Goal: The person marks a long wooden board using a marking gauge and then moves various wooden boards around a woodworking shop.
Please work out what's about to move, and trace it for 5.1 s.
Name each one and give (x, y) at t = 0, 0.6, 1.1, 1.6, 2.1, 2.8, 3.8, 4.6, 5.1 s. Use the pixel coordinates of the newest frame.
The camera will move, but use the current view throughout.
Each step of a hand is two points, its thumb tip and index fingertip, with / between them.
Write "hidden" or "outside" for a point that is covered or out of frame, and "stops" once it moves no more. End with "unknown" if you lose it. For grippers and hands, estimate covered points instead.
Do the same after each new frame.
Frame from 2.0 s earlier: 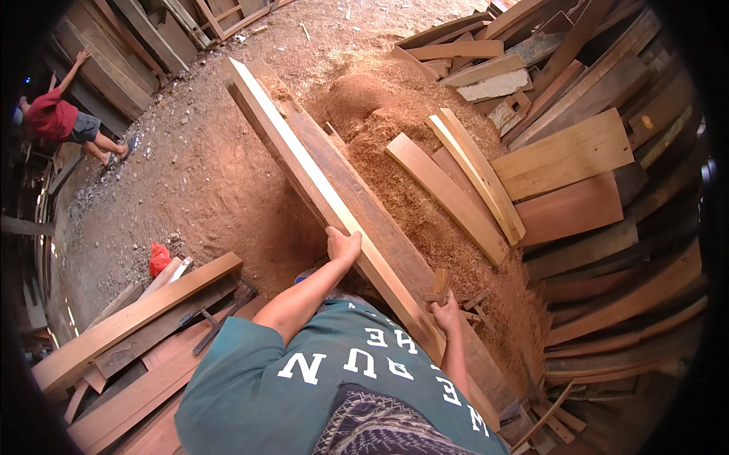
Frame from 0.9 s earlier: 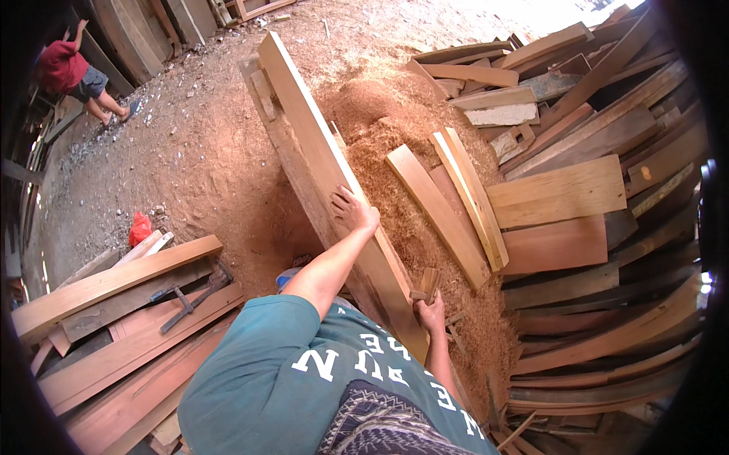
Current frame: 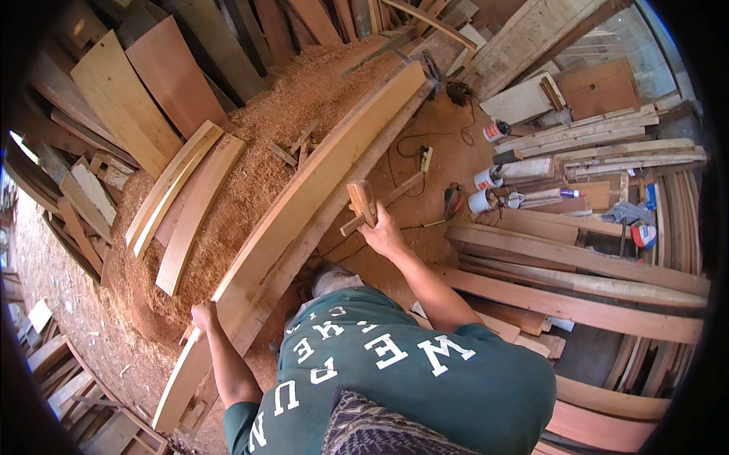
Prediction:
long pale wooden board: (273, 227) (267, 269) (254, 307) (240, 319) (239, 326) (218, 348) (211, 402) stops
wooden marking gauge: (364, 207) (347, 221) (258, 255) (250, 277) (233, 308) (219, 304) (173, 359) outside outside
left hand: (210, 303)/(205, 306) (220, 316)/(220, 316) (205, 355)/(214, 381) (208, 356)/(210, 377) (205, 355)/(209, 375) (195, 351)/(211, 370) (404, 410)/(406, 409) outside outside
right hand: (362, 224)/(369, 204) (349, 239)/(351, 216) (270, 256)/(250, 250) (271, 290)/(253, 270) (259, 310)/(238, 291) (241, 311)/(221, 298) (190, 368)/(168, 357) (328, 449)/outside outside

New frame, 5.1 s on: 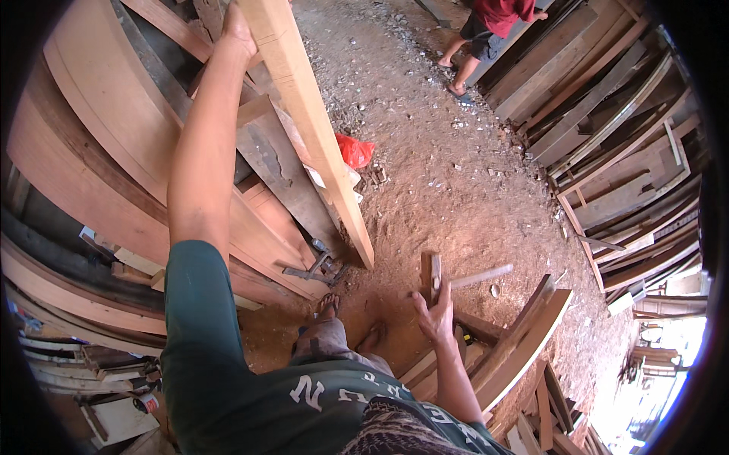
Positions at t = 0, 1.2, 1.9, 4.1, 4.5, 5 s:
wooden marking gauge: (434, 282) (380, 81) (377, 54) (404, 189) (446, 288) (441, 287)
long light wooden plank: (290, 74) (348, 60) (342, 44) (267, 127) (227, 149) (213, 209)
left hand: outside outside outside outside (132, 71)/(139, 62) (139, 104)/(155, 85)
right hand: (415, 293)/(437, 275) (328, 120)/(383, 70) (323, 99)/(384, 48) (384, 210)/(405, 184) (433, 299)/(448, 284) (430, 302)/(442, 285)

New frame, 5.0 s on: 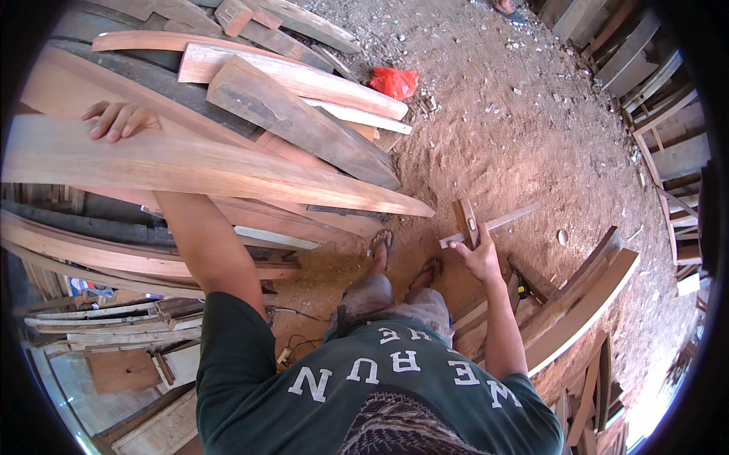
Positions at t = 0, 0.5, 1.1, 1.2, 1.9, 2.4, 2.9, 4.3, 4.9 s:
long pale wooden board: (560, 332) (560, 332) (560, 332) (560, 332) (560, 332) (560, 332) (560, 332) (587, 323) (576, 309)
wooden marking gauge: (469, 227) (494, 247) (469, 271) (461, 270) (444, 299) (472, 370) (467, 437) (617, 281) (633, 259)
long light wooden plank: (182, 163) (180, 78) (215, 68) (216, 69) (280, 98) (304, 111) (329, 135) stops
left hand: (94, 124)/(90, 115) (128, 80)/(140, 65) (158, 47)/(152, 66) (159, 46)/(146, 68) (179, 43)/(147, 71) (231, 47)/(180, 71) (476, 235)/(485, 210) (575, 316)/(591, 291) (570, 319)/(584, 291)
right hand: (452, 244)/(472, 225) (474, 259)/(497, 242) (448, 278)/(472, 269) (441, 280)/(466, 271) (421, 301)/(448, 299) (455, 369)/(476, 371) (462, 433)/(468, 435) (615, 274)/(615, 282) (626, 257)/(628, 265)

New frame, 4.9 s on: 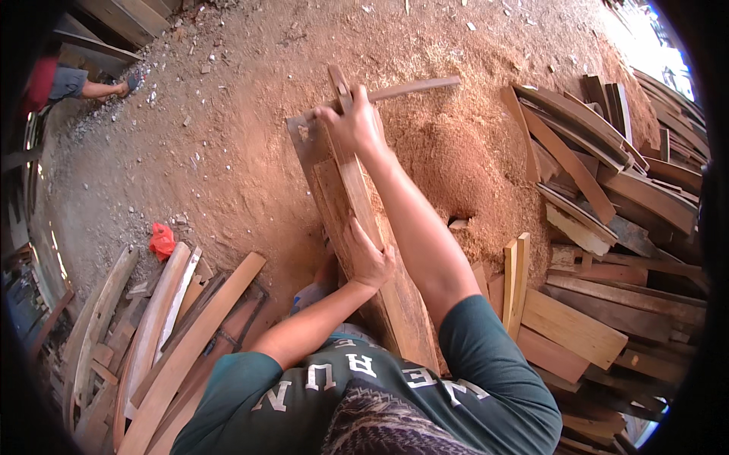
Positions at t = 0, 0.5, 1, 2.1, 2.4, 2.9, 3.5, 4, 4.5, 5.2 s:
long pale wooden board: (370, 233) (375, 249) (400, 320) (420, 376) (420, 376) (414, 379) (415, 377) (413, 370) (415, 383) (416, 380)
wooden marking gauge: (344, 96) (340, 80) (498, 336) (438, 433) (436, 426) (433, 407) (432, 401) (450, 418) (466, 423) (441, 426)
left hand: (383, 241)/(349, 214) (382, 239)/(350, 210) (358, 222)/(322, 198) (335, 319)/(328, 307) (333, 343)/(328, 332) (423, 364)/(403, 357) (421, 368)/(404, 362) (420, 349)/(391, 347) (429, 407)/(410, 398) (434, 395)/(418, 393)
right hand: (323, 124)/(356, 102) (323, 102)/(354, 89) (488, 336)/(492, 335) (437, 433)/(437, 430) (431, 427)/(440, 423) (422, 415)/(436, 404) (420, 412)/(435, 397) (439, 422)/(451, 414) (458, 426)/(466, 421) (435, 433)/(445, 423)

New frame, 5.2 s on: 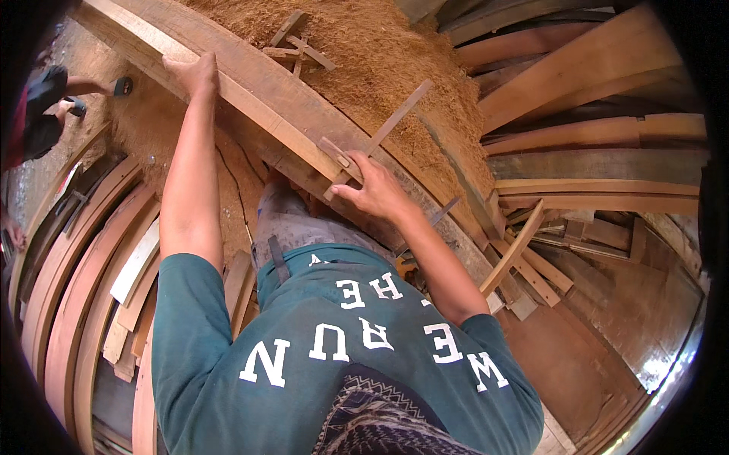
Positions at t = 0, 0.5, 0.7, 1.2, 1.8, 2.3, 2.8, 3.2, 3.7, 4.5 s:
long pale wooden board: (245, 105) (228, 93) (234, 99) (233, 95) (206, 68) (186, 42) (159, 27) (155, 41) (173, 59) (175, 47)
wooden marking gauge: (345, 163) (267, 98) (326, 146) (274, 103) (268, 100) (283, 111) (274, 113) (304, 113) (303, 119) (246, 29)
left hand: (206, 54)/(163, 63) (206, 52)/(164, 61) (206, 55)/(165, 64) (206, 53)/(167, 63) (207, 61)/(171, 67) (153, 46)/(162, 50) (121, 35)/(145, 19) (117, 46)/(141, 42) (127, 42)/(131, 62) (167, 24)/(142, 42)
right hand: (340, 192)/(355, 156) (261, 142)/(287, 105) (315, 182)/(334, 142) (269, 145)/(290, 107) (257, 136)/(278, 93) (272, 145)/(289, 93) (272, 140)/(280, 90) (293, 146)/(306, 104) (302, 135)/(309, 112) (246, 42)/(250, 26)

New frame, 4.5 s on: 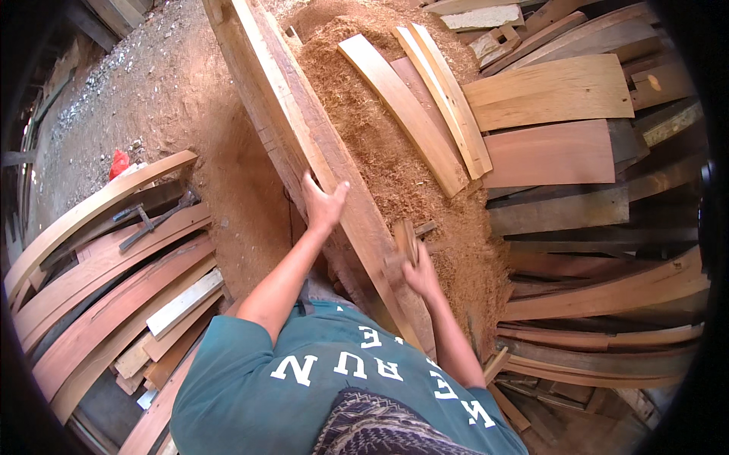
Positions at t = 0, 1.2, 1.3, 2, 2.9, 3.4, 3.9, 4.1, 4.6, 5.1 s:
long pale wooden board: (325, 182) (319, 166) (318, 163) (322, 172) (336, 197) (327, 180) (317, 176) (310, 159) (311, 176) (293, 167)
wooden marking gauge: (408, 243) (301, 93) (298, 80) (312, 120) (315, 126) (314, 117) (327, 127) (394, 218) (389, 273) (372, 280)
left hand: (346, 185)/(307, 170) (351, 195)/(315, 171) (350, 195)/(314, 170) (351, 190)/(315, 167) (353, 174)/(329, 157) (353, 191)/(317, 169) (338, 195)/(309, 170) (272, 152)/(270, 154) (284, 61)/(271, 69) (252, 78)/(256, 81)
right hand: (406, 260)/(411, 241) (281, 116)/(313, 97) (277, 105)/(309, 87) (291, 142)/(319, 125) (300, 151)/(326, 130) (295, 140)/(326, 115) (306, 145)/(339, 126) (369, 231)/(400, 215) (368, 282)/(397, 275) (354, 290)/(382, 282)

